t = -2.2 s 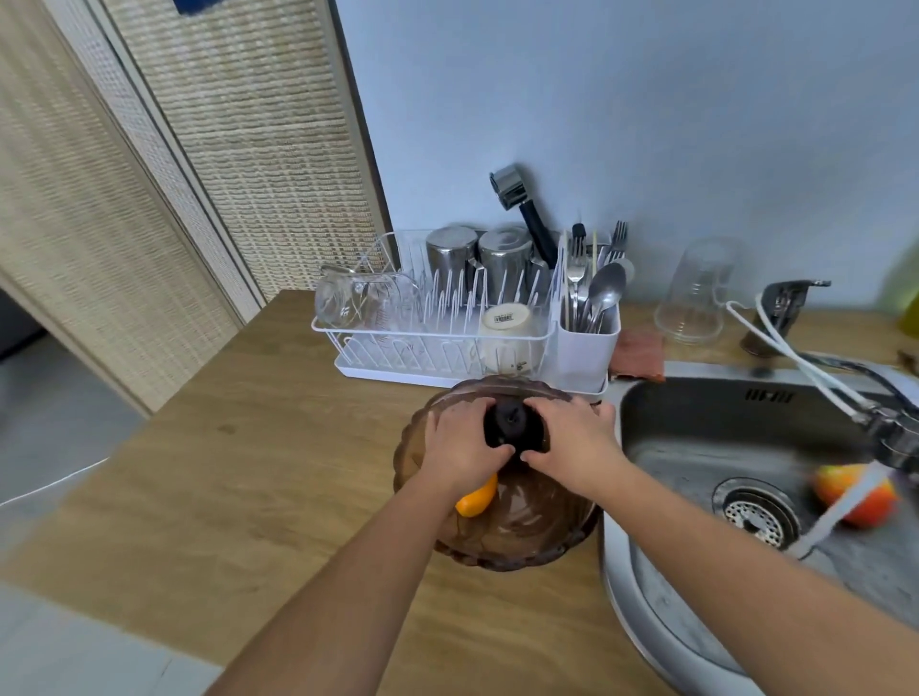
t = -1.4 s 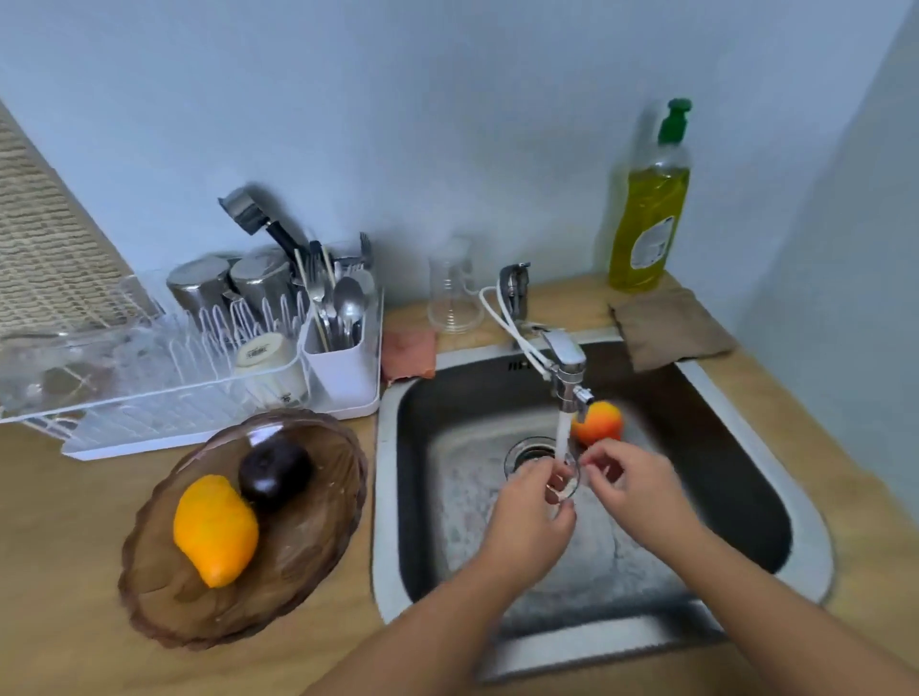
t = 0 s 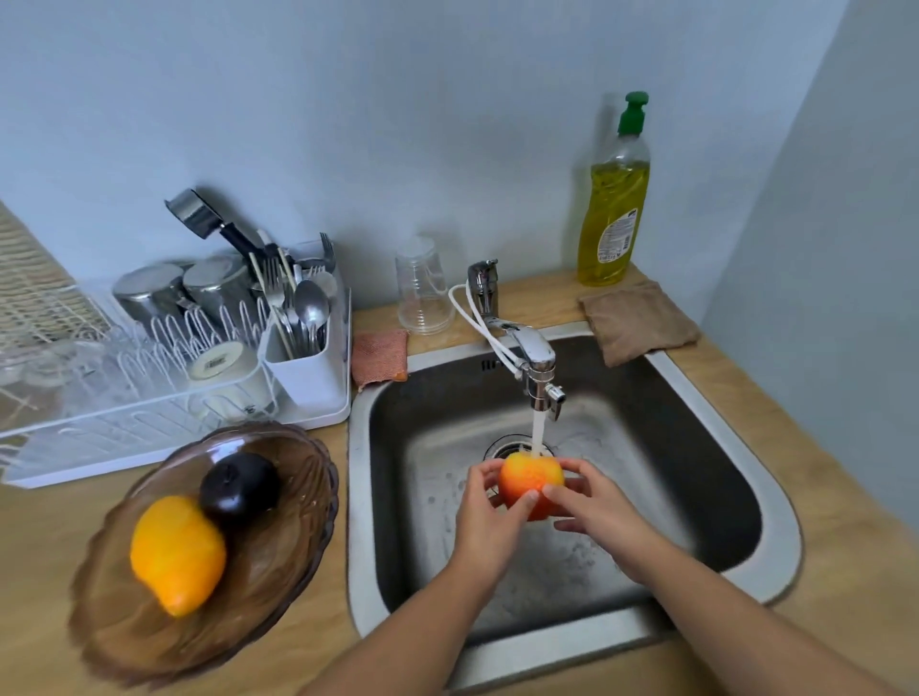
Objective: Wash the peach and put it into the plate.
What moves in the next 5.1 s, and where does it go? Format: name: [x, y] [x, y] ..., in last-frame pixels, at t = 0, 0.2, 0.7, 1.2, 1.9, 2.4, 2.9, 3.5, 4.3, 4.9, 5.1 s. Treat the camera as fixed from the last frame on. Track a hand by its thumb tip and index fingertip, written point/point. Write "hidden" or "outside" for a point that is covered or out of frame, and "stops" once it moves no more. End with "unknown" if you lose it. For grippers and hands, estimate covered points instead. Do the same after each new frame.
red and yellow peach: [531, 484] [527, 478] [536, 468] [542, 466] [536, 469] [534, 464] [535, 466] [542, 458] [548, 447] [536, 449] [539, 456]
left hand: [536, 491]/[511, 459] [535, 478]/[517, 449] [534, 445]/[531, 428] [532, 432]/[546, 429] [533, 435]/[537, 426] [537, 443]/[532, 417] [535, 446]/[530, 425] [529, 429]/[544, 428] [534, 420]/[532, 403] [527, 431]/[532, 419] [546, 441]/[532, 426]
right hand: [540, 487]/[544, 462] [533, 479]/[539, 447] [546, 438]/[536, 433] [554, 431]/[535, 434] [550, 430]/[525, 457] [546, 421]/[531, 433] [543, 433]/[526, 450] [557, 429]/[535, 426] [569, 415]/[548, 418] [562, 419]/[546, 414] [564, 422]/[545, 419]

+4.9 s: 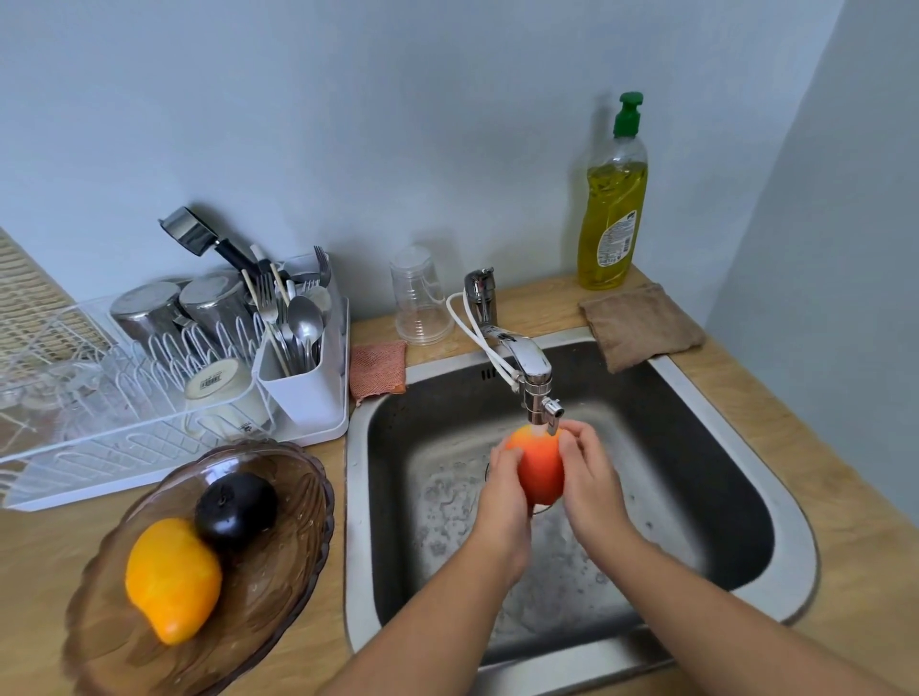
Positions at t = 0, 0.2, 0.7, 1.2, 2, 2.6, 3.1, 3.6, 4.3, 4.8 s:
red and yellow peach: [536, 464] [540, 470] [541, 470] [521, 459] [566, 466] [528, 478] [566, 485] [540, 474] [550, 487] [535, 474]
left hand: [526, 445]/[531, 432] [546, 455]/[532, 438] [552, 507]/[529, 437] [527, 469]/[505, 435] [566, 452]/[570, 432] [505, 444]/[523, 435] [582, 511]/[557, 438] [535, 447]/[539, 437] [567, 520]/[551, 455] [518, 454]/[527, 460]
right hand: [562, 432]/[545, 427] [564, 434]/[544, 431] [541, 422]/[528, 439] [542, 432]/[522, 433] [589, 434]/[568, 449] [533, 445]/[512, 441] [558, 445]/[543, 454] [554, 428]/[537, 452] [553, 441]/[539, 450] [544, 445]/[528, 439]

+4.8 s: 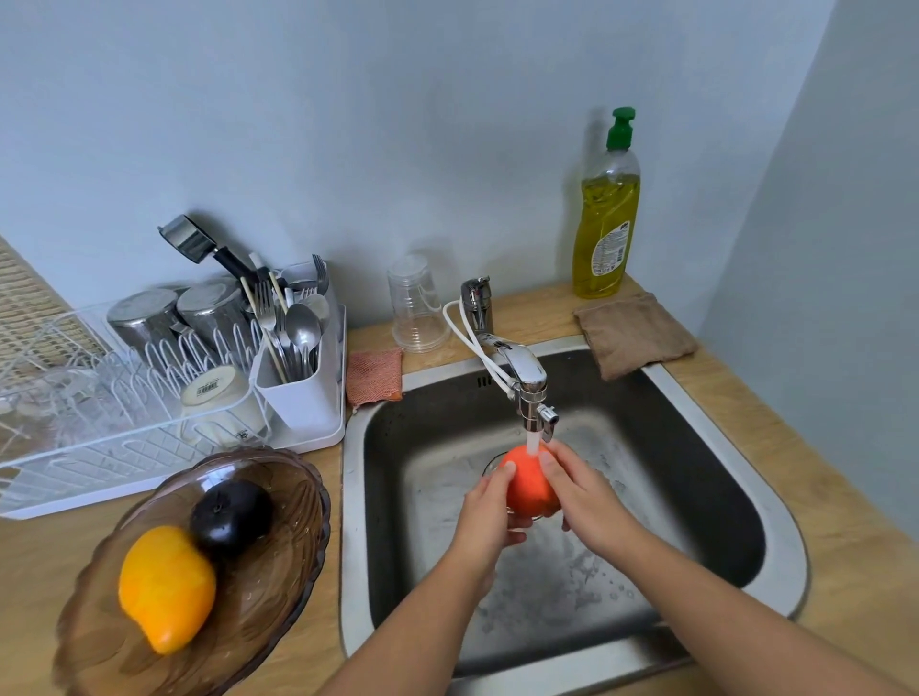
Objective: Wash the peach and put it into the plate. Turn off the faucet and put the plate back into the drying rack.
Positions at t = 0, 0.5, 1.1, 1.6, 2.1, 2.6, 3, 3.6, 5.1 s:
red and yellow peach: [530, 481] [540, 473] [515, 481] [472, 517] [457, 522] [467, 525] [469, 528] [299, 491] [245, 576]
left hand: [513, 462]/[522, 467] [557, 490]/[526, 448] [523, 484]/[500, 465] [445, 482]/[456, 502] [446, 508]/[437, 488] [455, 515]/[442, 490] [459, 518]/[441, 487] [280, 484]/[260, 452] [512, 377]/[512, 339]
right hand: [539, 452]/[523, 446] [555, 444]/[540, 437] [539, 456]/[525, 464] [489, 511]/[482, 492] [473, 523]/[465, 479] [486, 529]/[477, 480] [488, 540]/[479, 488] [316, 503]/[306, 449] [491, 295]/[470, 276]

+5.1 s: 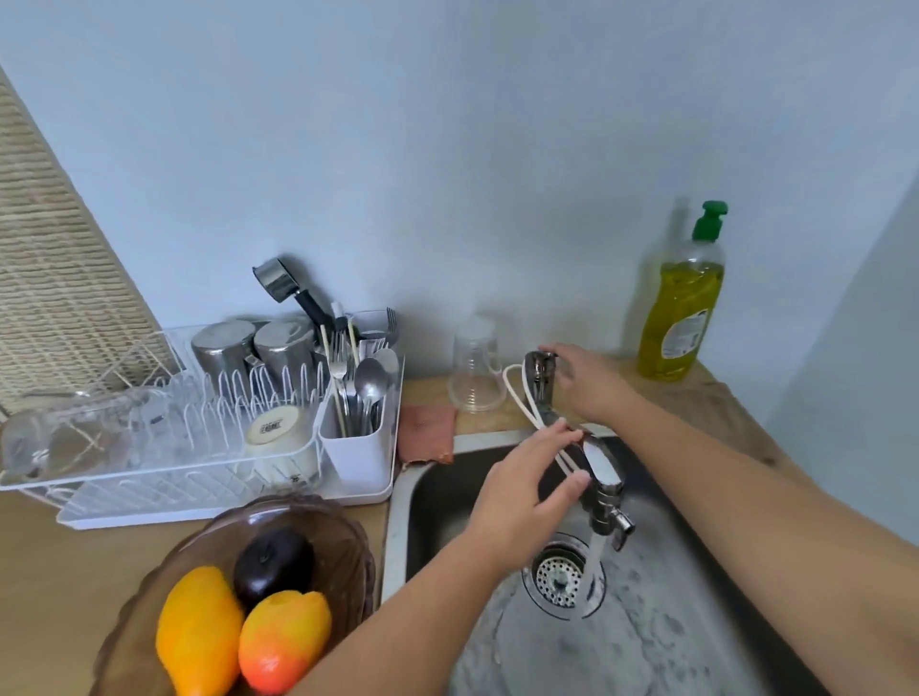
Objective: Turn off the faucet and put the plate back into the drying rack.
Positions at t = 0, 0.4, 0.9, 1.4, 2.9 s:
black plum: [274, 565] [274, 565] [274, 565] [274, 565] [240, 365]
red and yellow peach: [284, 640] [284, 640] [284, 640] [284, 640] [230, 408]
brown glass plate: [237, 620] [237, 620] [237, 620] [237, 620] [205, 398]
left hand: [584, 470]/[585, 427] [582, 462]/[583, 429] [496, 479]/[484, 429] [138, 658]/[116, 620] [114, 420]/[106, 392]
right hand: [560, 371]/[539, 347] [592, 416]/[540, 374] [512, 372]/[491, 363] [335, 583]/[329, 554] [283, 388]/[288, 360]

